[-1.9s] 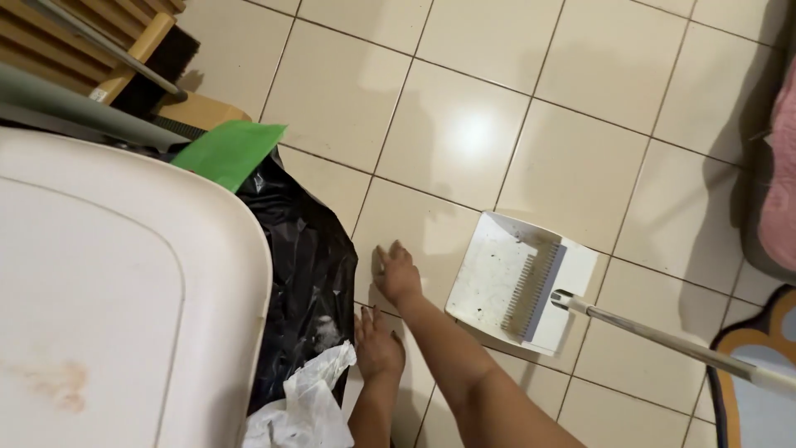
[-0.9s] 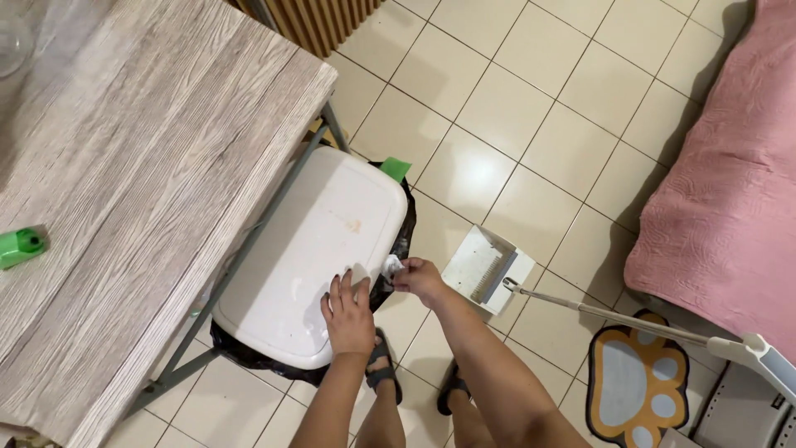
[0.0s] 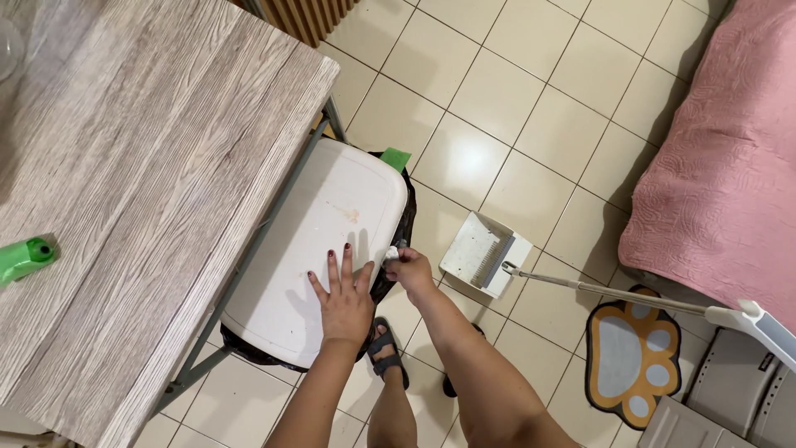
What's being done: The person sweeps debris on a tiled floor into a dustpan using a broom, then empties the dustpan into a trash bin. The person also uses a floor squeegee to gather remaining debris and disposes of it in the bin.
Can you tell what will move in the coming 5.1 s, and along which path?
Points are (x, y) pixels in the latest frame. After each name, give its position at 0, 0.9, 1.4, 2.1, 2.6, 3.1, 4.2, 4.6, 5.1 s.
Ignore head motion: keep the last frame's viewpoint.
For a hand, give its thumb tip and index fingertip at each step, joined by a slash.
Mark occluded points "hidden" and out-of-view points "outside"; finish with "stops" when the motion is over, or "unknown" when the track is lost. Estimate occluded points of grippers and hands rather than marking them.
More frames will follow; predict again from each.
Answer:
white-lidded trash bin with black liner: (316, 254) (316, 248) (321, 251) (315, 248) (312, 228) (312, 228) (312, 228) (299, 221) (281, 219)
crumpled white tissue: (392, 254) (383, 240) (383, 240) (383, 240) (383, 240) (383, 240) (383, 240) (383, 240) (340, 205)
small scrap of debris: hidden hidden (408, 260) (398, 258) (393, 256) (391, 254) (400, 256) hidden hidden
left hand: (364, 294)/(368, 262) (351, 302)/(324, 261) (355, 300)/(328, 262) (368, 290)/(353, 263) (412, 289)/(410, 266) (402, 289)/(397, 272) (363, 280)/(366, 248) (321, 275)/(311, 244) (295, 273)/(272, 240)
right hand: (389, 264)/(391, 257) (383, 286)/(380, 264) (417, 266)/(419, 262) (413, 261)/(415, 253) (396, 263)/(396, 250) (394, 256)/(393, 255) (418, 245)/(398, 244) (380, 228)/(360, 226) (344, 229)/(350, 206)

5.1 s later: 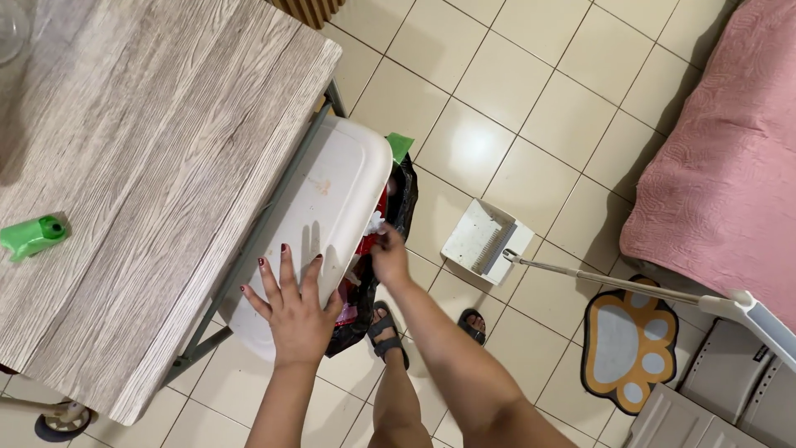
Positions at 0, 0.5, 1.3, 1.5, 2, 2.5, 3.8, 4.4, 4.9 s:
white-lidded trash bin with black liner: (318, 236) (325, 234) (322, 240) (325, 241) (334, 254) (328, 266) (308, 303) stops
left hand: (335, 295)/(315, 261) (341, 293)/(319, 259) (337, 294)/(336, 271) (344, 306)/(351, 278) (351, 315)/(353, 297) (348, 327)/(345, 303) (465, 397)/(456, 349) (523, 396)/(492, 352) (511, 412)/(474, 373)
right hand: (374, 246)/(381, 222) (366, 220)/(378, 202) (376, 255)/(377, 246) (355, 301)/(351, 293) (320, 311)/(308, 300) (310, 336)/(301, 325) (512, 396)/(502, 346) (565, 404)/(537, 358) (547, 391)/(510, 353)

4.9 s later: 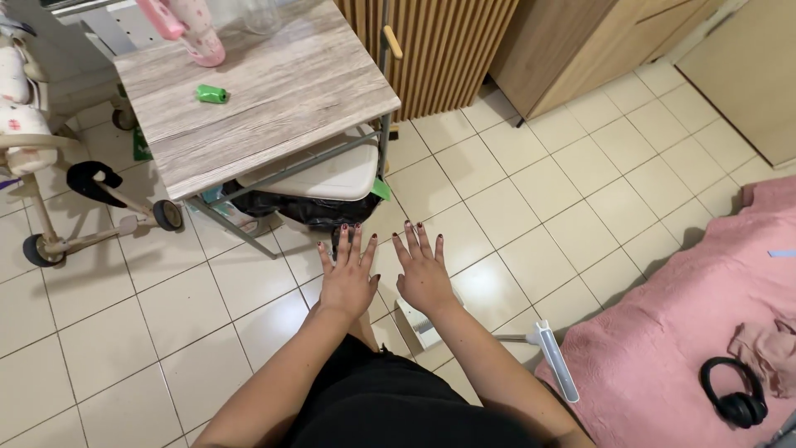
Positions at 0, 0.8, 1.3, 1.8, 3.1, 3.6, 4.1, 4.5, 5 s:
white long-handled dustpan: (420, 326) (420, 326) (424, 297) (410, 239) (422, 175) stops
white-lidded trash bin with black liner: (313, 182) (313, 182) (313, 182) (329, 189) (332, 173) (317, 166) (294, 149) (278, 159) (294, 182)
left hand: (377, 278)/(372, 237) (375, 274)/(370, 233) (348, 264)/(336, 233) (302, 218)/(297, 225) (292, 190)/(293, 192) (281, 188)/(282, 188) (285, 190)/(285, 200) (287, 207)/(291, 213) (284, 211)/(285, 209)
right hand: (403, 277)/(396, 234) (437, 274)/(448, 230) (502, 335)/(516, 335) (450, 233)/(466, 237) (464, 106)/(488, 78) (353, 177)/(372, 173) (339, 178)/(357, 173) (339, 178)/(354, 173) (364, 168)/(375, 150)

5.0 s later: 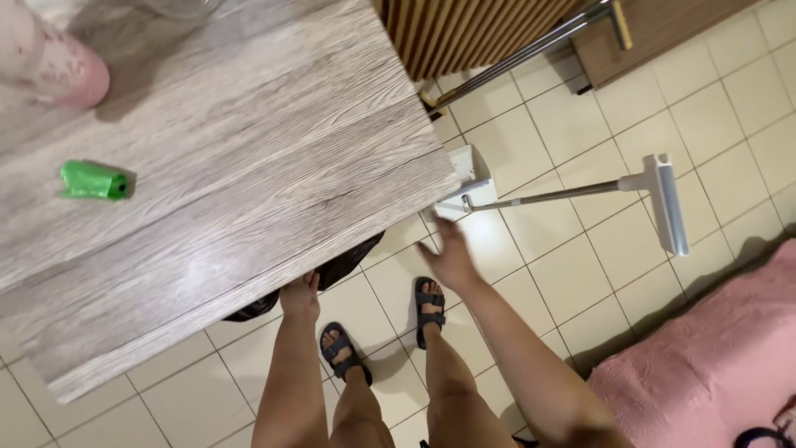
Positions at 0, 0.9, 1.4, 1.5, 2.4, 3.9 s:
white long-handled dustpan: (465, 184) (487, 197) (548, 209) (550, 201) (513, 175) (525, 191)
white-lidded trash bin with black liner: (317, 274) (768, 323) (768, 323) (768, 323) (768, 323) hidden
tan dustpan and broom set: (430, 102) (430, 102) (430, 102) (430, 102) (430, 102) (475, 140)
left hand: (292, 271)/(291, 263) (585, 247)/(558, 233) (738, 308)/(695, 270) (736, 284)/(692, 252) (616, 192)/(605, 171) (648, 223)/(623, 213)
right hand: (419, 246)/(433, 213) (609, 344)/(587, 279) (703, 280)/(694, 255) (712, 274)/(702, 249) (663, 140)/(670, 107) (667, 134)/(668, 108)

